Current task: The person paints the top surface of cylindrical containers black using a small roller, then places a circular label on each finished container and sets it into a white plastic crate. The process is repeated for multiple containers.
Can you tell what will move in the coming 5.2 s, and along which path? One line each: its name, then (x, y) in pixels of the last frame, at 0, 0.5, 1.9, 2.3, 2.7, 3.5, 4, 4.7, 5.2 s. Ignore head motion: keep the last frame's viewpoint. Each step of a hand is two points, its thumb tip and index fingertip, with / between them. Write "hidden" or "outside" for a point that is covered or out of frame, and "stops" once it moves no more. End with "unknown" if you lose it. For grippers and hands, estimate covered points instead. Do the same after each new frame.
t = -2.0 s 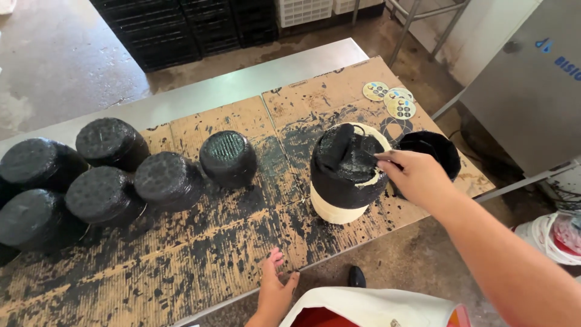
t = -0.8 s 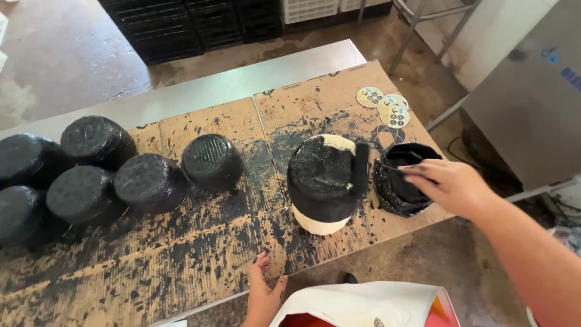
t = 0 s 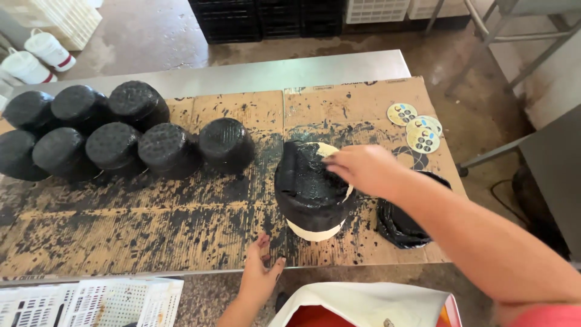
small black paint roller: (290, 167) (332, 181) (369, 153) (377, 144) (358, 154) (347, 156) (344, 162) (369, 159) (328, 165)
left hand: (283, 256)/(263, 233) (288, 248)/(266, 224) (267, 192)/(272, 181) (262, 164)/(272, 161) (257, 179)/(272, 165) (264, 199)/(267, 181) (266, 202)/(267, 182) (262, 199)/(271, 179) (258, 200)/(271, 181)
right hand: (335, 166)/(333, 163) (386, 183)/(382, 179) (372, 197)/(370, 186) (398, 182)/(395, 166) (390, 190)/(385, 185) (384, 188)/(380, 187) (388, 196)/(375, 180) (417, 188)/(410, 172) (374, 189)/(379, 188)

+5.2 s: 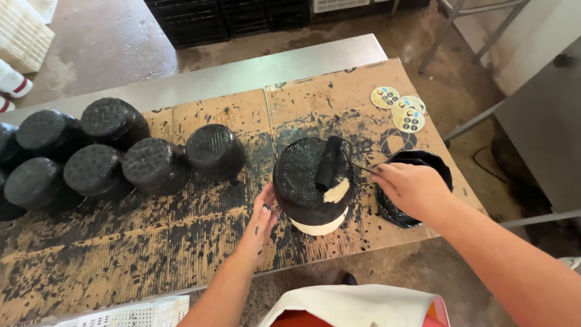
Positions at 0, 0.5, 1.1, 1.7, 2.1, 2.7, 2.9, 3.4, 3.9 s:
small black paint roller: (329, 163) (324, 182) (355, 176) (358, 170) (342, 179) (362, 172) (361, 140) (293, 167) (315, 129)
left hand: (265, 208)/(272, 186) (265, 207)/(272, 187) (269, 211)/(271, 188) (275, 211)/(275, 189) (275, 211)/(275, 188) (276, 218)/(270, 194) (276, 228)/(268, 205) (258, 225)/(263, 204) (251, 213)/(267, 198)
right hand: (378, 180)/(383, 178) (379, 193)/(387, 194) (402, 173)/(407, 170) (402, 165)/(406, 163) (392, 178)/(391, 179) (401, 182)/(395, 176) (405, 164)/(399, 154) (341, 166)/(328, 160) (369, 148)/(361, 145)

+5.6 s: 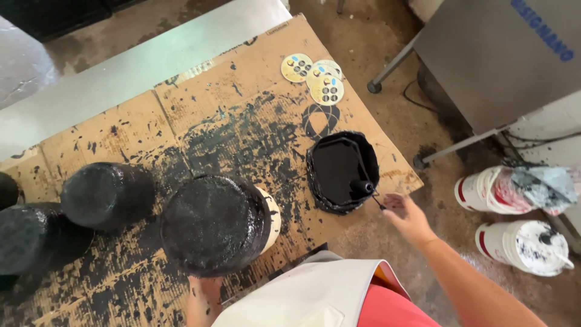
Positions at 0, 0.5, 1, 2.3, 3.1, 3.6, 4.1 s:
round printed label: (327, 90) (329, 90) (335, 81) (207, 226) (209, 222) (203, 226) (207, 222)
right hand: (381, 209)/(388, 195) (335, 93)/(355, 86) (340, 83)/(347, 77) (222, 248)/(216, 227) (206, 222)/(190, 226) (232, 242)/(226, 240) (232, 221)/(223, 220)

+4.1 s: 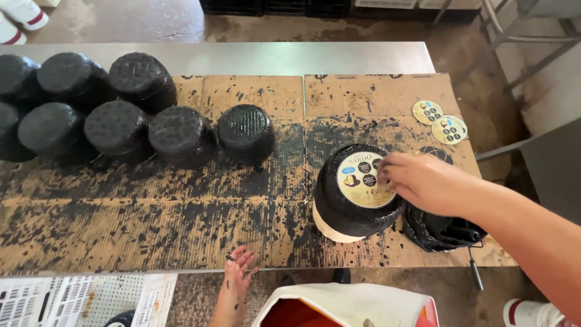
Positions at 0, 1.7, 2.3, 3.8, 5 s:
black-coated cylinder (cheese wheel): (360, 190) outside outside (123, 293) (126, 295)
round printed label: (367, 179) outside outside (124, 295) (120, 300)
left hand: (228, 257)/(244, 246) outside outside (98, 292)/(113, 288) outside

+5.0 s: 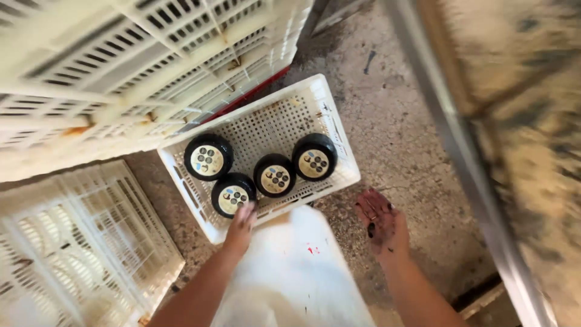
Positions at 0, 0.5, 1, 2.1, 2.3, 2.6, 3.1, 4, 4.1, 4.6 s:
left hand: (255, 215)/(252, 206) (268, 312)/(257, 292) outside outside outside outside outside outside outside outside
right hand: (393, 209)/(374, 194) outside outside outside outside outside outside outside outside outside

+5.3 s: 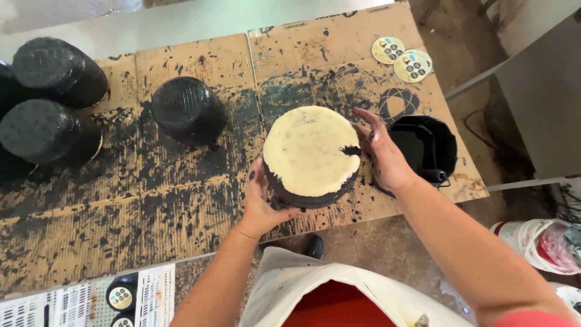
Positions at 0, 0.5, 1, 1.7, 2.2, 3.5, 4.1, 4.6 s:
small black paint roller: (434, 175) (431, 176) (426, 174) (415, 164) (411, 145) (449, 141) (306, 118) (320, 109)
left hand: (303, 209)/(262, 155) (301, 215)/(252, 171) (288, 228)/(251, 192) (278, 239)/(247, 209) (274, 240)/(245, 210) (277, 240)/(250, 211) (248, 253)/(222, 228) (230, 262)/(209, 241)
right hand: (374, 135)/(354, 112) (437, 217)/(458, 206) (435, 205)/(440, 196) (439, 189)/(435, 186) (427, 171)/(423, 172) (468, 175)/(466, 168) (369, 132)/(358, 127) (382, 119)/(373, 113)

